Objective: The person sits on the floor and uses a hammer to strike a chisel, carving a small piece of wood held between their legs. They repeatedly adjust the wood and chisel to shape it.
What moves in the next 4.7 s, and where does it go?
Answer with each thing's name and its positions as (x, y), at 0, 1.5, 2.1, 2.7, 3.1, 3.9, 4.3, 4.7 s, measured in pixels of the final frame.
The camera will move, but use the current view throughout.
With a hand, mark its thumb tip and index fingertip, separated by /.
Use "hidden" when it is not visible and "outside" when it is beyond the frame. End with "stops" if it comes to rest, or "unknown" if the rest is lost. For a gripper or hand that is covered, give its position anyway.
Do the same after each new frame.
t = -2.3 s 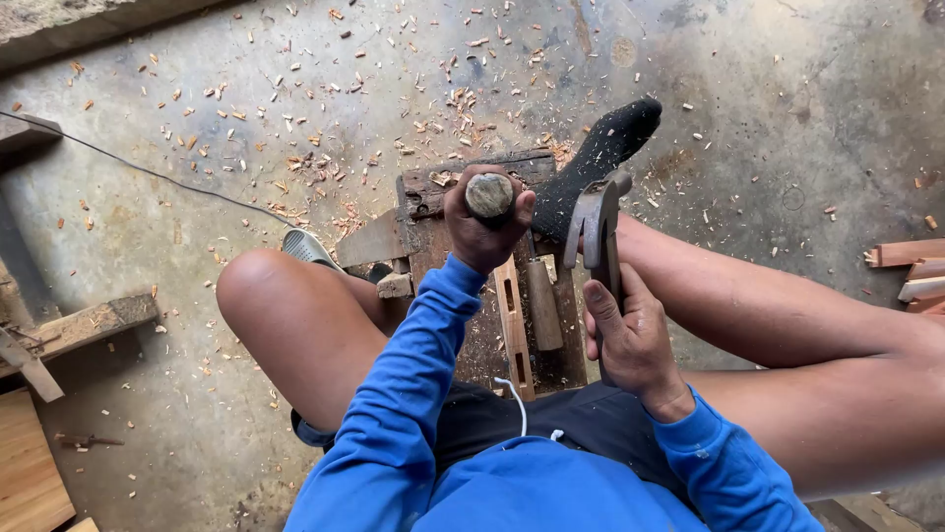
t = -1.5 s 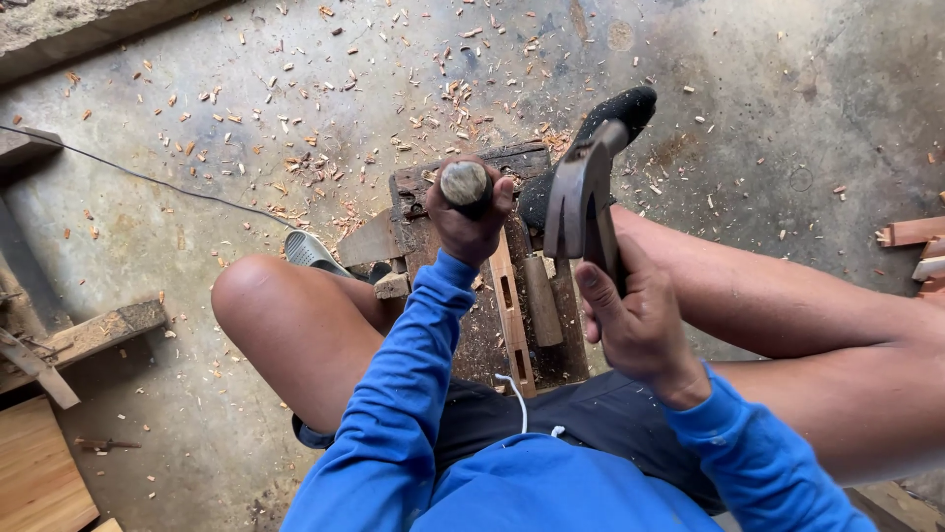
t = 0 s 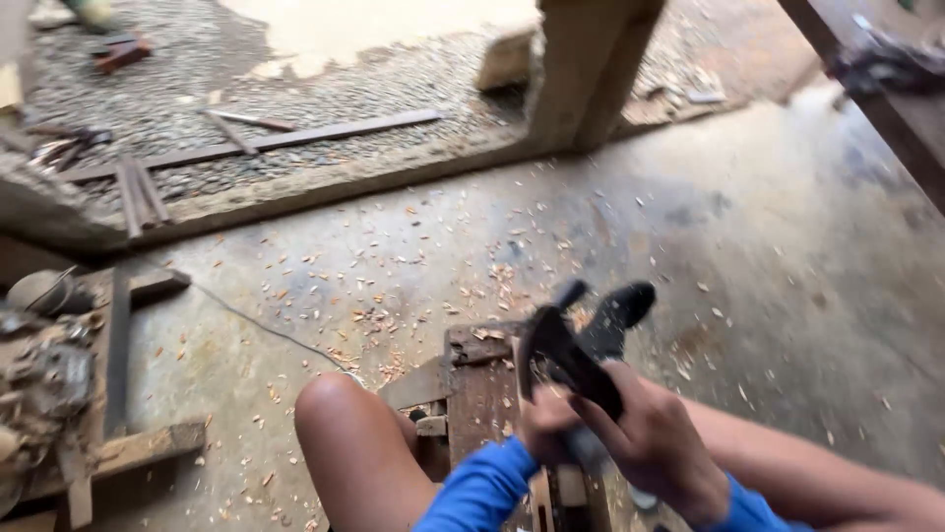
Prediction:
claw hammer: (573, 366) (742, 403) (697, 395) (667, 391) (697, 342) (571, 368) (629, 409) (630, 417)
wide chisel with black-wrapped handle: (579, 436) (489, 345) stops
narrow chisel with bare wooden handle: (571, 485) (567, 405) (495, 304) (506, 295) (529, 336) (530, 363) (554, 336) (539, 338)
left hand: (577, 405)/(566, 391) (581, 478)/(604, 456) (482, 284)/(480, 277) (549, 315)/(539, 297) (567, 337)/(550, 333) (572, 353)/(555, 333) (581, 328)/(575, 317) (590, 346)/(575, 334)
right hand: (583, 399)/(599, 379) (728, 418)/(717, 412) (684, 416)/(673, 412) (652, 415)/(649, 412) (685, 395)/(681, 370) (589, 403)/(595, 377) (619, 441)/(623, 456) (623, 442)/(620, 456)

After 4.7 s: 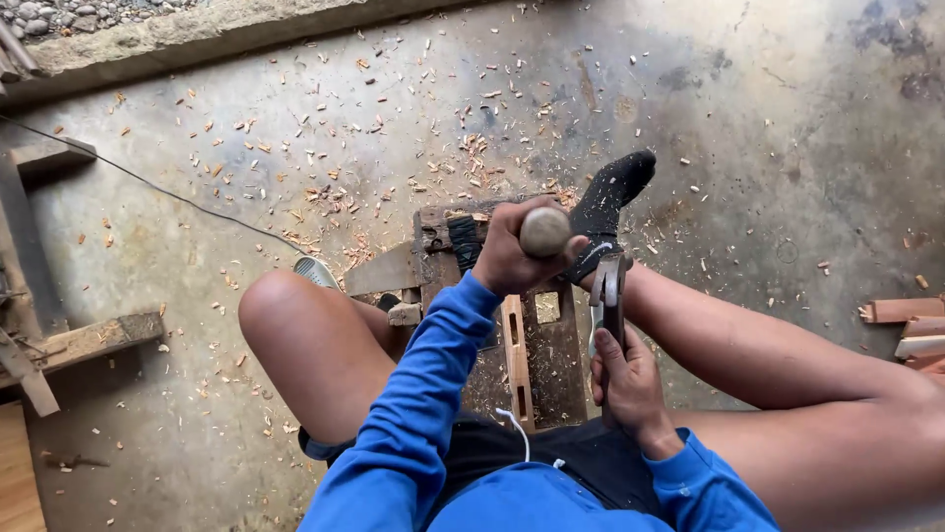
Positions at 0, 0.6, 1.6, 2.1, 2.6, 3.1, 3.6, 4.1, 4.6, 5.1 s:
claw hammer: (610, 310) (608, 304) (548, 290) (652, 304) (671, 315) (682, 302) (667, 293) (732, 231) (577, 235) (603, 239)
narrow chisel with bare wooden handle: (539, 236) (488, 249) (498, 278) (523, 259) (563, 304) (557, 284) (549, 275) (541, 245) (507, 241) (524, 237)
left hand: (581, 241)/(565, 227) (531, 238)/(514, 237) (510, 279)/(504, 245) (568, 261)/(550, 243) (588, 303)/(587, 288) (588, 281)/(596, 270) (580, 270)/(576, 260) (574, 253)/(558, 222) (544, 227)/(528, 202) (551, 238)/(533, 220)
right hand: (601, 335)/(595, 347) (598, 332)/(592, 341) (563, 329)/(586, 305) (638, 325)/(629, 330) (647, 340)/(638, 351) (660, 336)/(649, 335) (648, 322)/(638, 324) (696, 280)/(678, 275) (584, 295)/(611, 271) (608, 300)/(628, 277)

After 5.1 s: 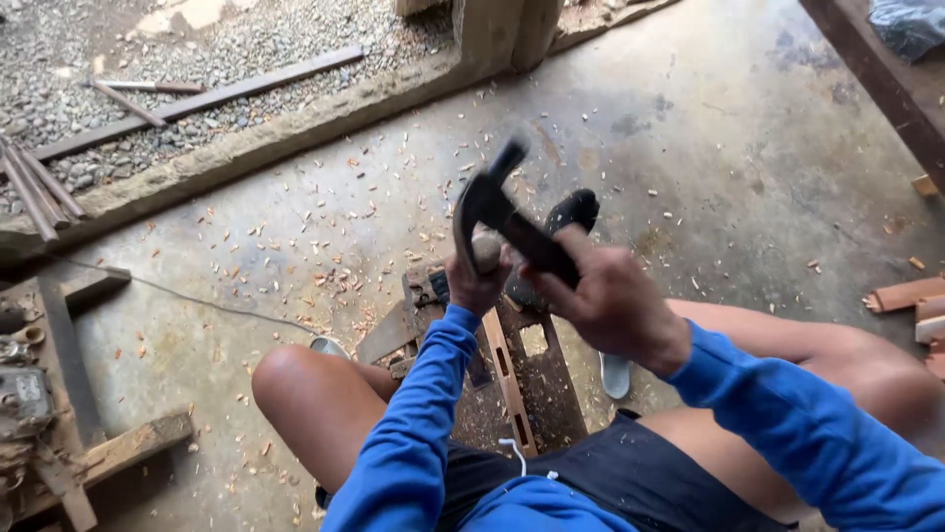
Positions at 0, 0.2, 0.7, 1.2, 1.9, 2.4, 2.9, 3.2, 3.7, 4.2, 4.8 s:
claw hammer: (520, 233) (762, 280) (583, 276) (607, 287) (587, 288) (572, 243) (497, 184) (544, 99) (568, 68) (565, 89) (587, 233)
narrow chisel with bare wooden handle: (484, 259) (473, 257) (474, 250) (548, 377) (441, 208) (468, 205) (459, 199) (461, 202) (471, 199) (472, 202) (564, 428)
left hand: (507, 255)/(489, 242) (502, 248)/(483, 233) (502, 244)/(494, 250) (557, 388)/(577, 380) (433, 191)/(434, 171) (491, 201)/(489, 180) (487, 188)/(479, 182) (480, 187)/(472, 190) (487, 188)/(481, 189) (485, 188)/(474, 190) (572, 432)/(595, 422)
right hand: (532, 281)/(550, 262) (548, 294)/(554, 285) (573, 313)/(574, 314) (599, 308)/(595, 320) (582, 307)/(576, 318) (569, 278)/(575, 287) (498, 207)/(533, 198) (487, 53)/(504, 79) (496, 183)/(516, 176) (504, 78)/(518, 89) (577, 273)/(586, 262)

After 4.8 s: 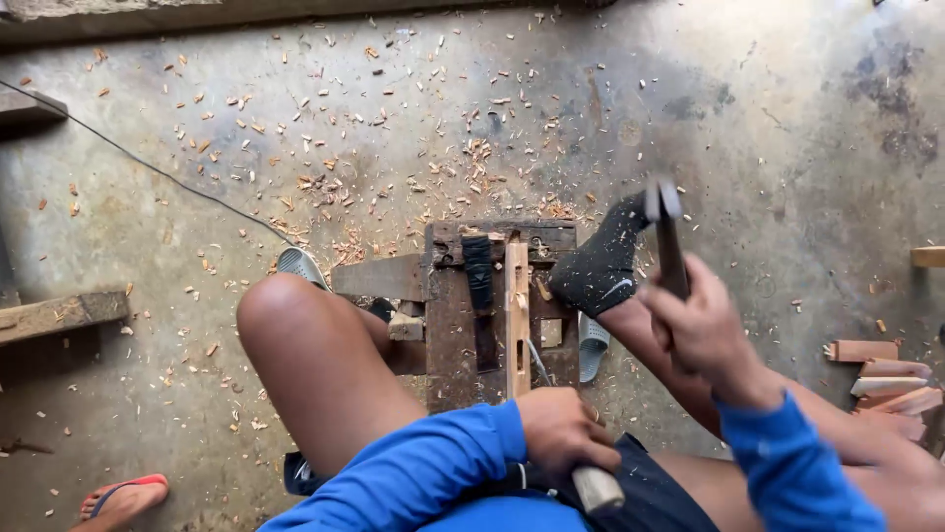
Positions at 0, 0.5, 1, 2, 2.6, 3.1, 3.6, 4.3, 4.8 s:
claw hammer: (669, 251) (657, 332) (683, 250) (692, 210) (652, 310) (640, 321) (821, 305) (671, 305) (686, 358)
narrow chisel with bare wooden handle: (573, 443) (510, 202) (548, 168) (590, 434) (507, 184) (510, 234) (541, 248) (546, 243) (540, 381)
left hand: (579, 449)/(610, 448) (553, 194)/(536, 189) (582, 166)/(561, 158) (588, 446)/(615, 429) (546, 186)/(514, 156) (554, 222)/(535, 219) (581, 244)/(562, 237) (577, 239)/(572, 245) (541, 407)/(571, 410)
right hand: (644, 292)/(654, 282) (627, 362)/(634, 352) (660, 287)/(663, 282) (680, 226)/(678, 229) (641, 334)/(634, 324) (629, 346)/(621, 338) (660, 339)/(676, 304) (645, 353)/(643, 328) (667, 376)/(658, 363)

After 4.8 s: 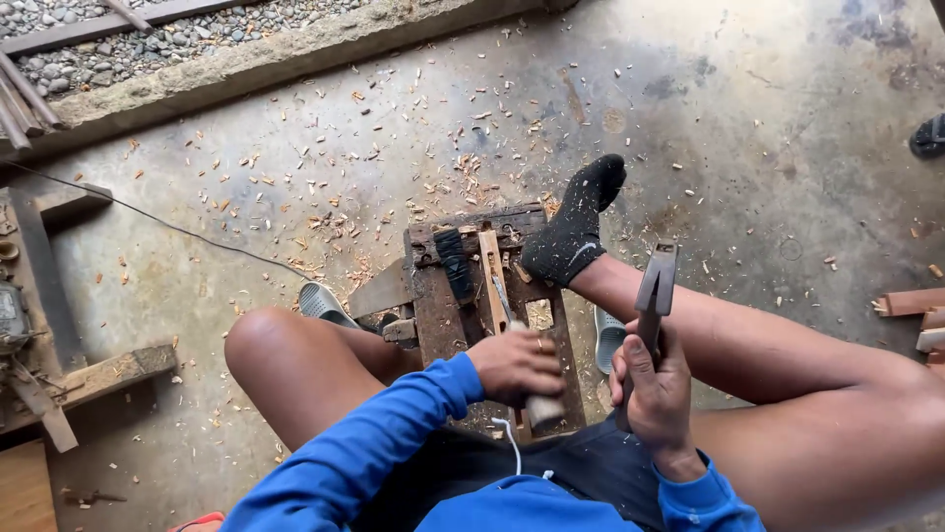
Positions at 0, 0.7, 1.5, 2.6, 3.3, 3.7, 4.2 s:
claw hammer: (650, 318) (635, 308) (622, 324) (565, 424) (591, 494) (582, 483) (559, 406)
narrow chisel with bare wooden handle: (529, 369) (502, 284) (513, 345) (526, 349) (524, 336) (523, 333) (455, 179)
left hand: (535, 395)/(562, 393) (536, 284)/(522, 273) (558, 385)/(536, 346) (547, 370)/(550, 361) (531, 368)/(542, 348) (536, 362)/(540, 342) (481, 168)/(474, 167)
right hand: (633, 338)/(627, 328) (621, 342)/(617, 332) (610, 346)/(605, 338) (577, 457)/(598, 430) (583, 469)/(599, 452) (573, 470)/(585, 449) (565, 433)/(571, 403)

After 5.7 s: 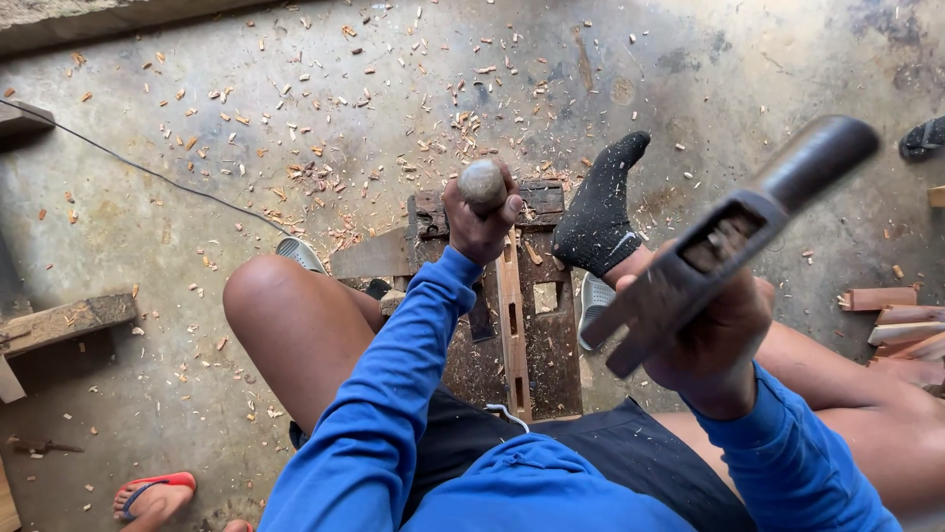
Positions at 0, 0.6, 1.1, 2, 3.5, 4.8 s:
claw hammer: (716, 259) (563, 240) (653, 289) (653, 309) (629, 315) (621, 313)
wide chisel with black-wrapped handle: (480, 313) (480, 313) (480, 313) (480, 313) (494, 251) (671, 197)
narrow chisel with bare wooden handle: (483, 194) (528, 270) (466, 140) (506, 125) (585, 249) (585, 249)
left hand: (518, 197)/(506, 178) (544, 255)/(540, 245) (488, 119)/(490, 131) (466, 96)/(441, 92) (471, 214)/(444, 198) (621, 194)/(589, 154)
right hand: (645, 291)/(654, 268) (566, 286)/(592, 259) (635, 306)/(630, 303) (642, 306)/(628, 319) (615, 312)/(609, 324) (607, 315)/(600, 321)

